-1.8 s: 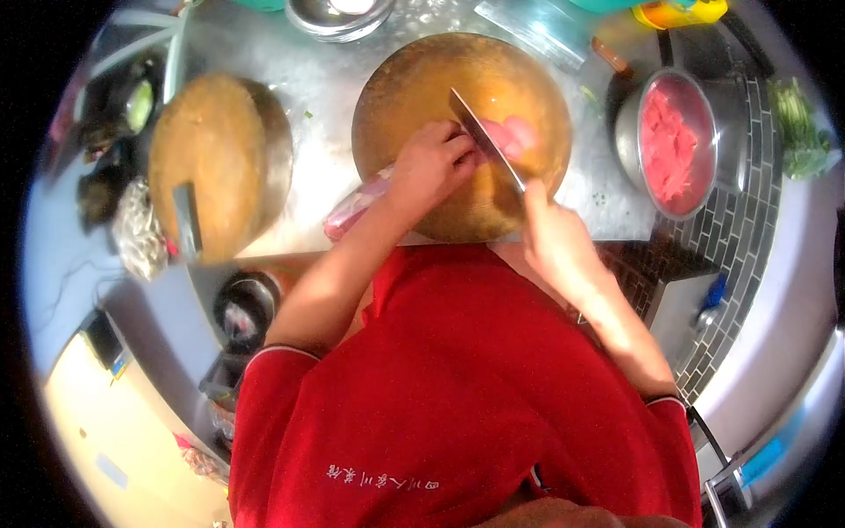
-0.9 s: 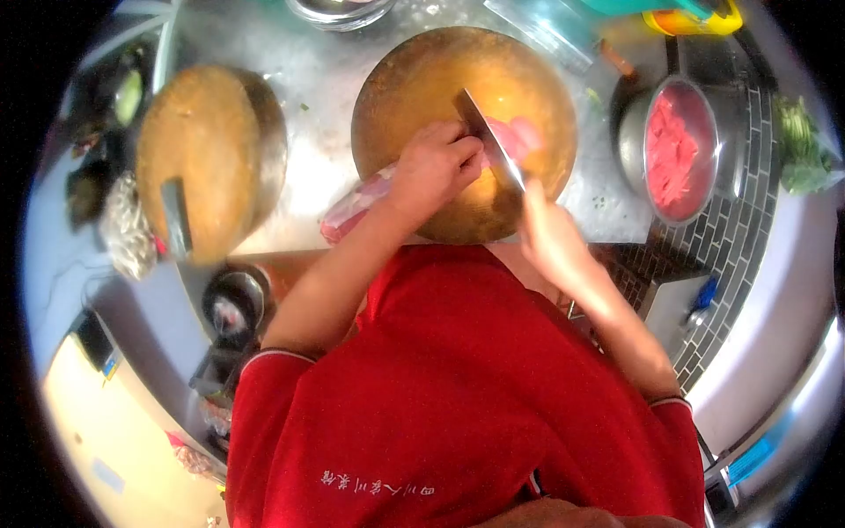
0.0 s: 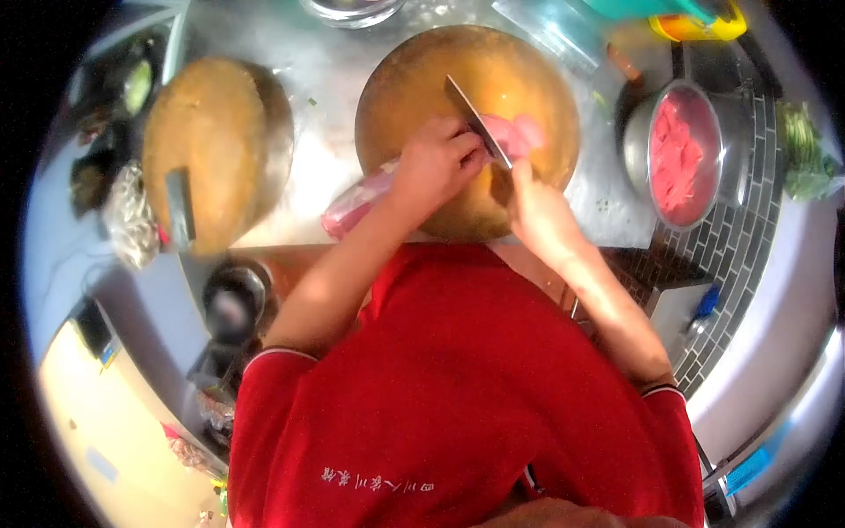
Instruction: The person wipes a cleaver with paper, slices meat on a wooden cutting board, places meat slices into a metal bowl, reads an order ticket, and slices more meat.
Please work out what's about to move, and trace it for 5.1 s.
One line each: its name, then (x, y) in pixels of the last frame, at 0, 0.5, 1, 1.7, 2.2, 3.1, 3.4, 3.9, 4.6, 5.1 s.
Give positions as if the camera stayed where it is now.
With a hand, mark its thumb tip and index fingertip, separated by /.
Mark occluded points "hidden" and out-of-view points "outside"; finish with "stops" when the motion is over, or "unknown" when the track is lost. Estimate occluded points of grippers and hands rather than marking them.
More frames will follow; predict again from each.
steel cleaver: (477, 121) (455, 97) (506, 167) (501, 159) (463, 125) (490, 153) (454, 113) (442, 102) (443, 96) (440, 106)
left hand: (480, 156)/(477, 145) (477, 158)/(475, 147) (472, 159)/(470, 144) (471, 158)/(467, 146) (464, 155)/(468, 138) (465, 157)/(466, 141) (460, 153)/(460, 140) (460, 158)/(459, 145) stops
right hand: (519, 203)/(521, 180) (495, 168)/(497, 149) (551, 250)/(552, 228) (544, 244)/(547, 211) (513, 197)/(510, 178) (534, 229)/(534, 207) (508, 187)/(505, 166) (488, 163)/(485, 139) (491, 163)/(490, 140) (489, 174)/(485, 149)

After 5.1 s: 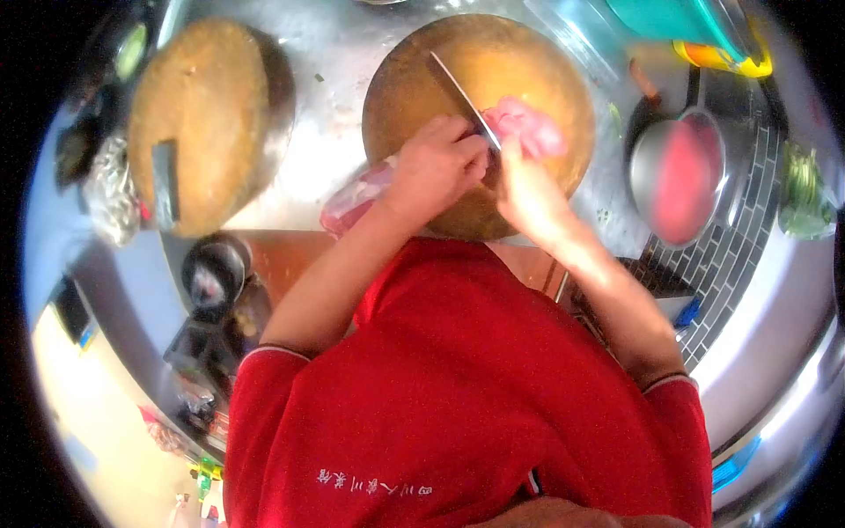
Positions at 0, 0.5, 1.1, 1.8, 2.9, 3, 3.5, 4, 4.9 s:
steel cleaver: (465, 102) (567, 117) (599, 164) (689, 240) (577, 127) (570, 132) (557, 159) (556, 197) (543, 150)
long block of raw meat: (364, 193) (410, 176) (410, 176) (410, 176) (409, 176) (411, 181) (467, 182) (431, 185) (430, 186)
pile of raw meat slices: (527, 128) (527, 128) (596, 142) (752, 259) hidden hidden hidden hidden hidden
left hand: (480, 163)/(478, 152) (485, 158)/(482, 149) (577, 132)/(576, 100) (722, 224)/(744, 198) (463, 192)/(463, 151) (463, 203)/(471, 166) (536, 197)/(550, 169) (534, 186)/(548, 175) (536, 185)/(548, 173)
right hand: (507, 180)/(507, 154) (566, 164)/(568, 149) (584, 203)/(588, 194) (654, 284)/(663, 270) (573, 203)/(582, 192) (566, 212)/(576, 203) (574, 231)/(583, 221) (579, 274)/(585, 261) (570, 228)/(572, 222)

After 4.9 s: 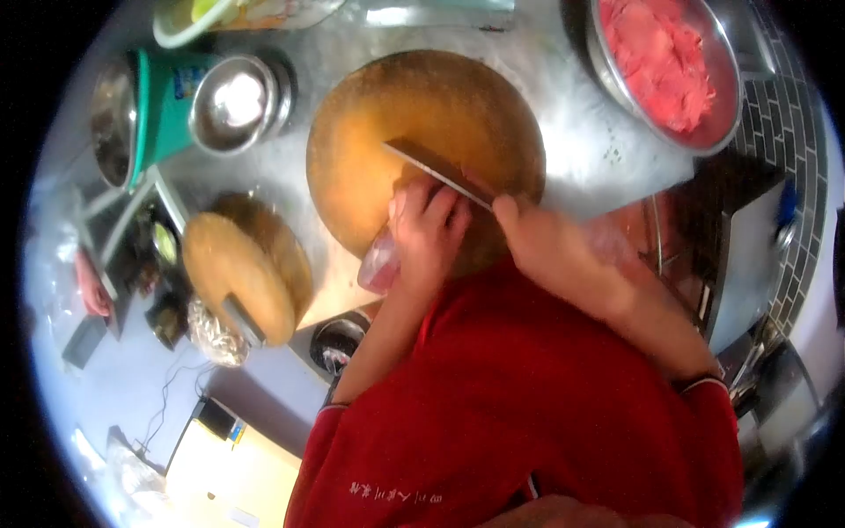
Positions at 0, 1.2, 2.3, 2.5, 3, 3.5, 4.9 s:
steel cleaver: (437, 172) (478, 214) (430, 169) (438, 172) (454, 198) (457, 211) (480, 210)
right hand: (521, 226)/(518, 220) (549, 270)/(549, 260) (506, 227)/(500, 211) (512, 227)/(510, 216) (523, 250)/(524, 239) (537, 273)/(539, 259) (539, 254)/(540, 240)

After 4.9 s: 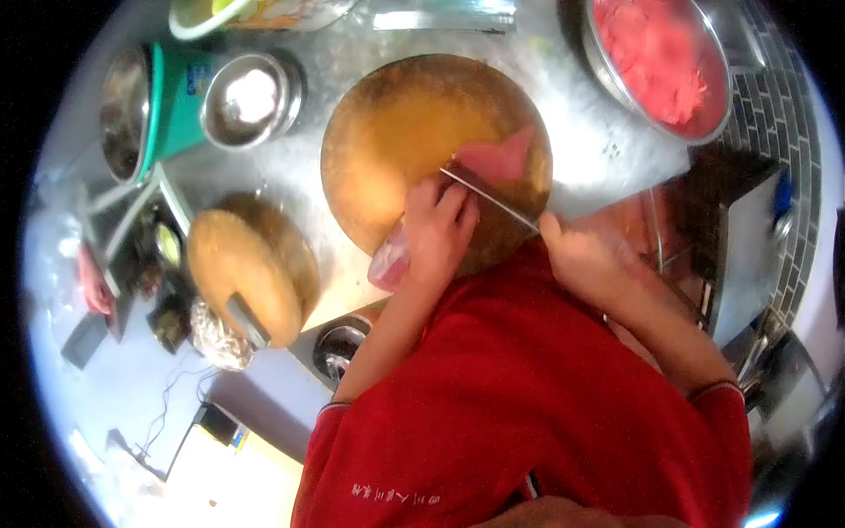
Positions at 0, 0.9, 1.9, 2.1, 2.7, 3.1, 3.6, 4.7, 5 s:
steel cleaver: (490, 199) (484, 208) (456, 182) (485, 211) (486, 213) (450, 183) (458, 198) (456, 186) (474, 205)
right hand: (548, 241)/(548, 228) (554, 260)/(554, 252) (534, 235)/(533, 225) (555, 261)/(556, 250) (555, 263)/(556, 250) (522, 231)/(521, 219) (529, 250)/(530, 235) (532, 236)/(527, 218) (544, 259)/(542, 244)

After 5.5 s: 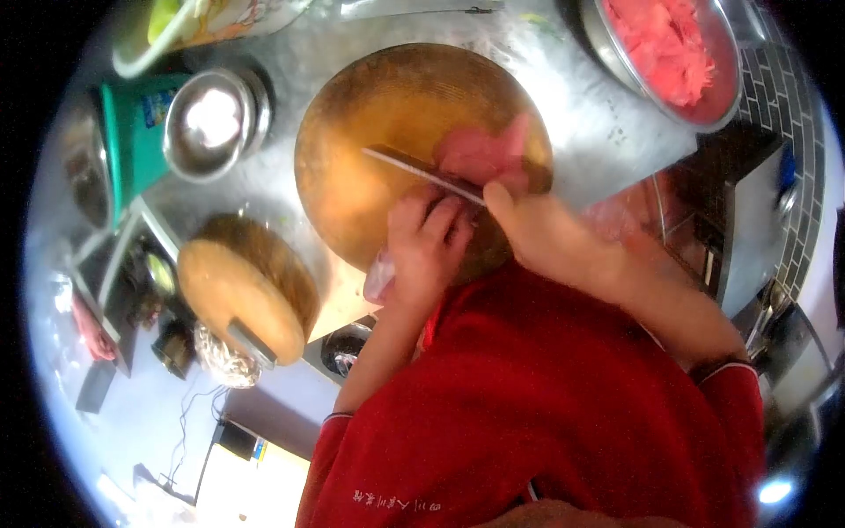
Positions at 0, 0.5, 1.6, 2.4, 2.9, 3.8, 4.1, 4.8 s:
steel cleaver: (425, 173) (493, 234) (489, 231) (395, 172) (458, 165) (421, 196) (450, 203) (458, 222)
right hand: (511, 220)/(504, 202) (573, 284)/(576, 277) (570, 285)/(569, 276) (489, 213)/(479, 199) (541, 218)/(530, 201) (509, 244)/(508, 235) (527, 249)/(525, 240) (538, 271)/(538, 259)

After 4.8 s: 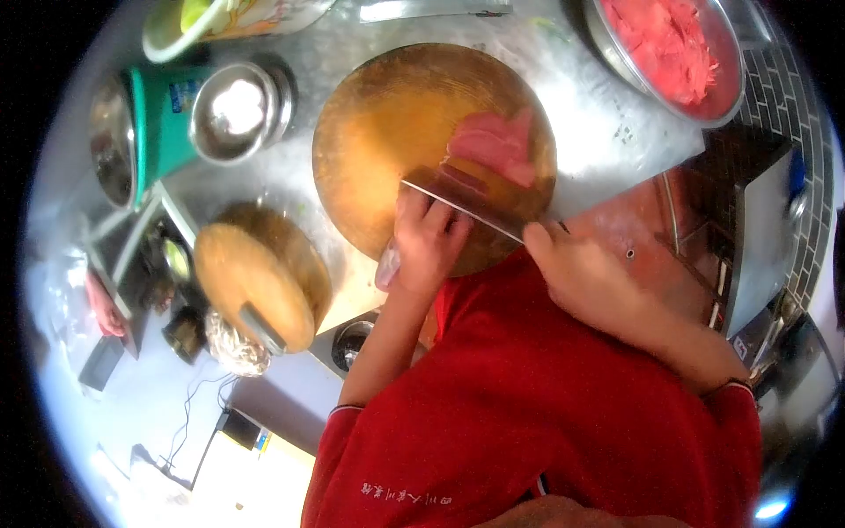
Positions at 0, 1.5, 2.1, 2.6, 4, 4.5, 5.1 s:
steel cleaver: (465, 205) (566, 179) (510, 159) (585, 177) (659, 197) (485, 200) (482, 223)
long block of raw meat: (389, 264) (450, 210) (435, 222) (432, 237) (432, 237) (420, 239) (395, 264)
pile of raw meat slices: (494, 145) (494, 145) (494, 145) (540, 132) hidden hidden hidden
left hand: (465, 210)/(462, 191) (426, 193)/(423, 184) (454, 230)/(441, 219) (540, 123)/(516, 96) (378, 170)/(368, 153) (458, 224)/(450, 213) (465, 216)/(467, 197)
right hand: (541, 254)/(541, 242) (607, 243)/(614, 220) (573, 221)/(568, 196) (596, 234)/(590, 196) (664, 270)/(667, 239) (565, 255)/(552, 230) (573, 294)/(566, 268)

